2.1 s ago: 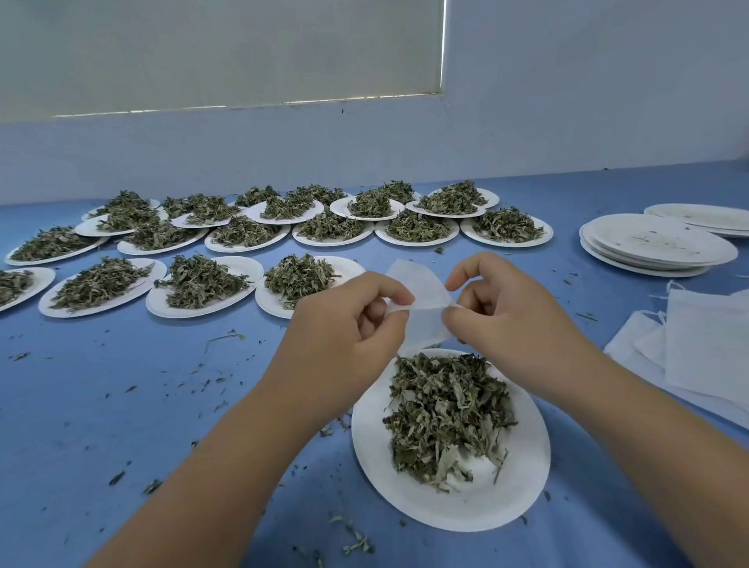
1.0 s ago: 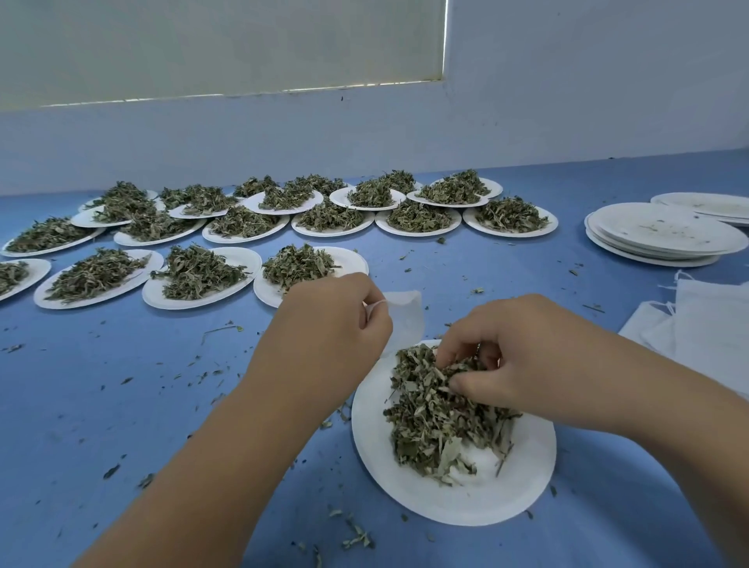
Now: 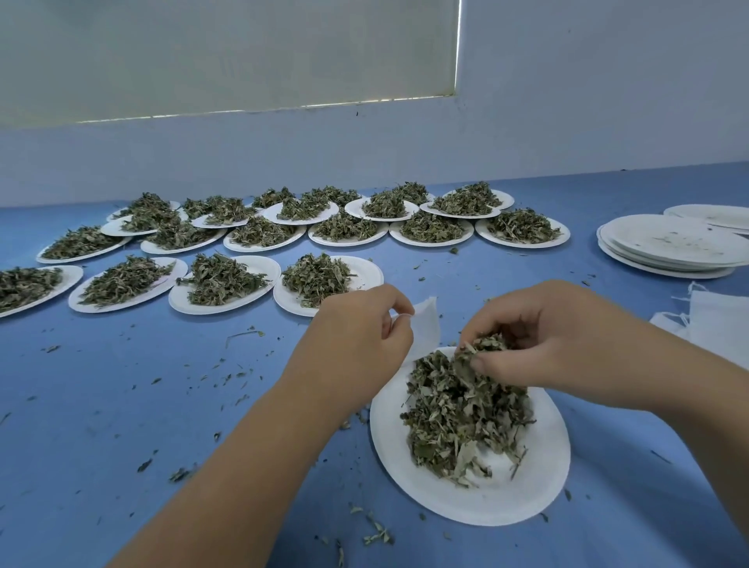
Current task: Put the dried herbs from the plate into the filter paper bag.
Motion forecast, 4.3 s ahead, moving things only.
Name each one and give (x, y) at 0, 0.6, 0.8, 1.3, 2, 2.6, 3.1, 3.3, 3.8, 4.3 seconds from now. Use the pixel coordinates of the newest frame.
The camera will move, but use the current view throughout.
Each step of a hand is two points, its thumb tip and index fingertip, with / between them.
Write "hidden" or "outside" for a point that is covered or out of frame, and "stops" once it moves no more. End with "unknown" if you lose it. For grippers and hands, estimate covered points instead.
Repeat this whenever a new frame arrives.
white filter paper bag: (423, 327) (421, 330) (422, 328) (432, 324) (419, 365) (421, 328) (435, 328) (436, 335) (417, 333) (401, 308)
clump of dried herbs: (482, 350) (452, 335) (444, 335) (444, 331) (433, 352) (432, 326) (450, 334) (449, 337) (419, 326) (394, 322)
left hand: (402, 314)/(411, 317) (417, 322)/(429, 326) (412, 317)/(425, 324) (421, 325)/(432, 329) (417, 324)/(431, 329) (402, 303)/(412, 309) (422, 313)/(433, 318) (424, 316)/(437, 322) (400, 298)/(413, 303) (383, 287)/(395, 296)
right hand: (468, 361)/(454, 355) (436, 344)/(423, 328) (427, 347)/(437, 316) (426, 345)/(432, 317) (430, 339)/(427, 338) (415, 387)/(442, 286) (443, 343)/(439, 328) (445, 341)/(440, 331) (419, 314)/(400, 314) (412, 321)/(394, 325)

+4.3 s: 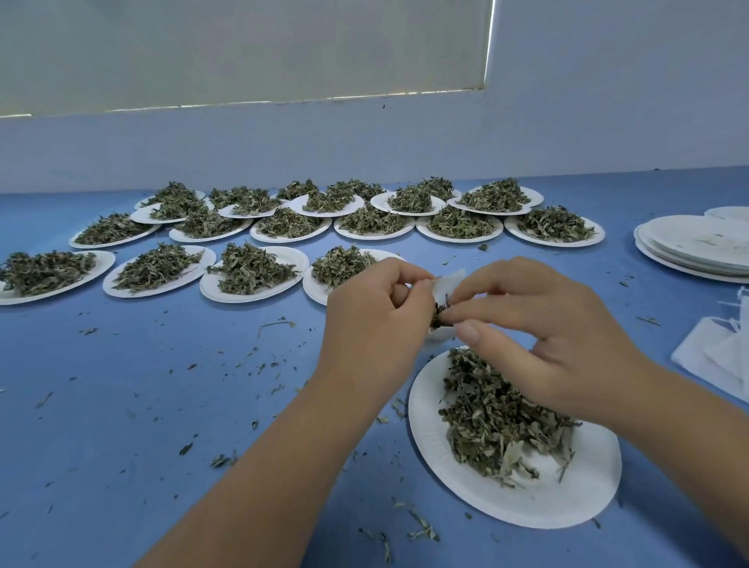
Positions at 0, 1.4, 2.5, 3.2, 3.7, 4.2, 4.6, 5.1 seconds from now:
white filter paper bag: (445, 302) (443, 314) (440, 307) (467, 354) (357, 349) (355, 348) (347, 351) (461, 362)
clump of dried herbs: hidden hidden (496, 374) (490, 337) (496, 343) (487, 342) (478, 359) (473, 347)
left hand: (426, 280)/(440, 290) (419, 286)/(434, 293) (413, 280)/(431, 287) (459, 306)/(464, 311) (465, 315)/(476, 321) (460, 319)/(478, 324) (455, 318)/(472, 321) (447, 309)/(459, 315)
right hand: (462, 316)/(439, 319) (482, 466)/(441, 378) (490, 387)/(472, 381) (493, 342)/(485, 342) (465, 351)/(463, 334) (468, 349)/(473, 332) (470, 344)/(471, 340) (474, 334)/(473, 330)

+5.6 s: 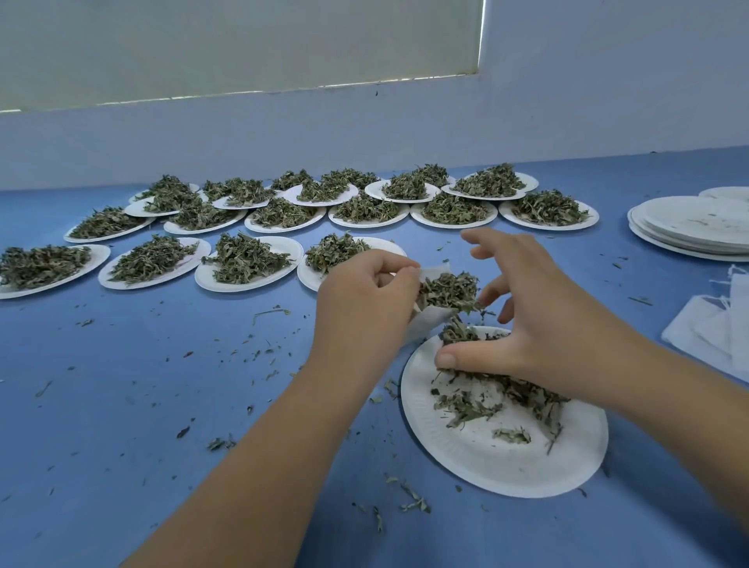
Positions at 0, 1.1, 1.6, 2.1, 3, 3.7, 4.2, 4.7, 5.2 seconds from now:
white filter paper bag: (426, 310) (449, 319) (457, 338) (457, 338) (440, 300) (456, 305) (459, 310) (454, 305) (445, 300)
clump of dried herbs: (448, 292) (465, 297) (468, 312) (461, 314) (434, 295) (440, 311) (442, 314) (437, 309) (428, 304)
left hand: (412, 267)/(421, 272) (432, 272)/(447, 280) (441, 280)/(456, 285) (443, 280)/(462, 284) (426, 254)/(445, 259) (432, 266)/(443, 267) (434, 268)/(446, 272) (427, 264)/(443, 267) (416, 261)/(431, 263)
right hand: (441, 366)/(451, 226) (455, 310)/(447, 284) (449, 325)/(456, 308) (447, 317)/(445, 314) (440, 324)/(434, 332) (550, 384)/(522, 348) (530, 431)/(470, 356) (514, 422)/(475, 390) (512, 413)/(486, 393)

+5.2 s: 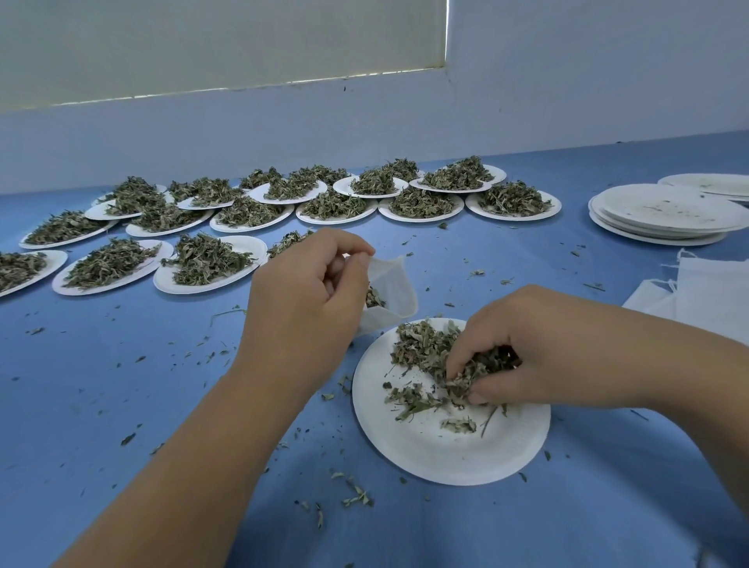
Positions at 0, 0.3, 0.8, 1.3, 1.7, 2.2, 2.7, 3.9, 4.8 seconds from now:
white filter paper bag: (390, 293) (390, 294) (407, 315) (419, 329) (423, 343) (418, 330) (401, 302) (411, 323) (402, 306)
clump of dried herbs: (482, 368) (473, 345) (444, 310) (449, 314) (445, 310) (428, 322) (407, 299) (414, 315) (402, 301)
left hand: (359, 255)/(375, 256) (364, 253)/(376, 255) (393, 272)/(403, 273) (412, 285)/(427, 286) (415, 288)/(430, 292) (408, 284)/(422, 290) (384, 263)/(401, 268) (397, 272)/(415, 277) (384, 260)/(401, 265)
right hand: (456, 402)/(431, 384) (451, 376)/(431, 346) (450, 327)/(427, 306) (421, 326)/(430, 315) (413, 328)/(418, 303) (426, 316)/(423, 308) (401, 324)/(425, 221) (421, 306)/(404, 295) (416, 322)/(395, 284)

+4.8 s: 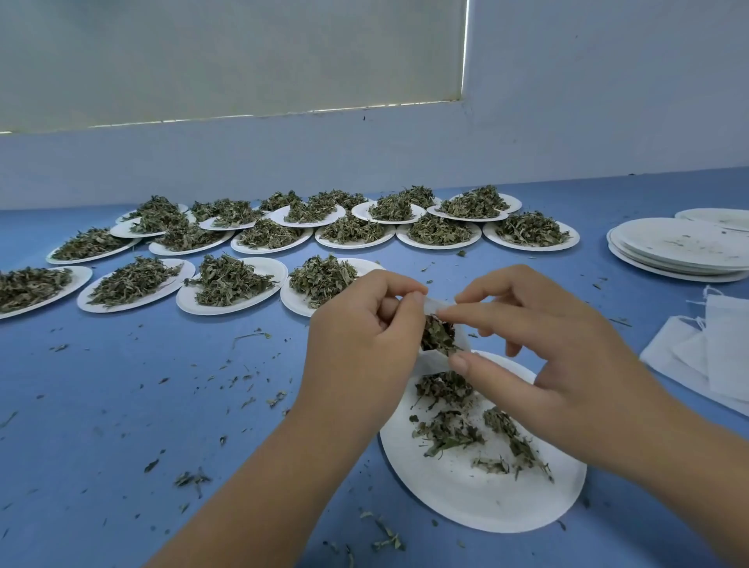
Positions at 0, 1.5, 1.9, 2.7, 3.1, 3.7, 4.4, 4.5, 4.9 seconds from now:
white filter paper bag: (435, 340) (449, 354) (432, 341) (412, 319) (408, 313) (391, 311) (400, 310) (400, 311) (410, 316)
clump of dried herbs: (437, 335) hidden (429, 338) (405, 314) (398, 305) (384, 300) (392, 307) (392, 306) (400, 312)
clump of dried herbs: hidden hidden hidden (451, 385) (449, 401) (443, 419) (457, 411) (459, 413) (454, 426)
left hand: (416, 293)/(435, 298) (443, 309)/(462, 315) (419, 290)/(439, 294) (390, 264)/(409, 271) (379, 264)/(400, 265) (362, 263)/(379, 265) (373, 269)/(387, 274) (372, 269)/(385, 273) (381, 272)/(395, 277)
right hand: (452, 357)/(430, 318) (433, 399)/(414, 385) (458, 370)/(429, 336) (472, 333)/(467, 310) (423, 455)/(401, 352) (445, 414)/(409, 403) (429, 442)/(398, 373) (431, 446)/(402, 384) (413, 445)/(394, 420)

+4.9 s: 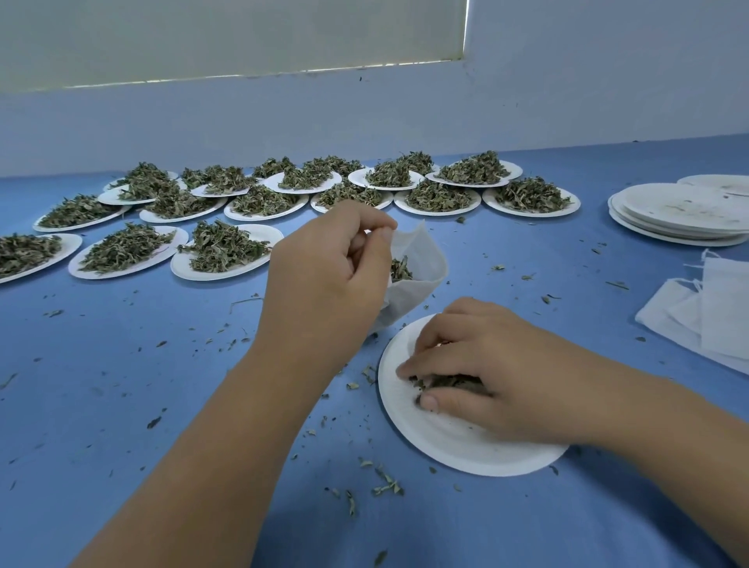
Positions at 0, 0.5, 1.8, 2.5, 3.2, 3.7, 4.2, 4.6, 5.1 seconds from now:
white filter paper bag: (411, 273) (409, 271) (420, 285) (442, 304) (446, 327) (444, 328) (438, 305) (452, 312) (449, 317)
clump of dried herbs: (453, 382) (454, 367) (508, 309) (469, 294) (472, 308) (450, 318) (445, 291) (453, 299) (453, 312)
left hand: (381, 228)/(395, 234) (378, 223)/(392, 224) (392, 238)/(403, 241) (432, 262)/(450, 266) (438, 274)/(457, 276) (435, 271)/(455, 275) (421, 257)/(440, 262) (432, 263)/(452, 269) (433, 268)/(453, 272)
right hand: (412, 400)/(393, 378) (415, 396)/(417, 345) (468, 289)/(466, 286) (455, 274)/(452, 261) (441, 316)/(444, 305) (451, 311)/(444, 313) (457, 313)/(455, 304) (461, 289)/(477, 260) (457, 303)/(454, 310)

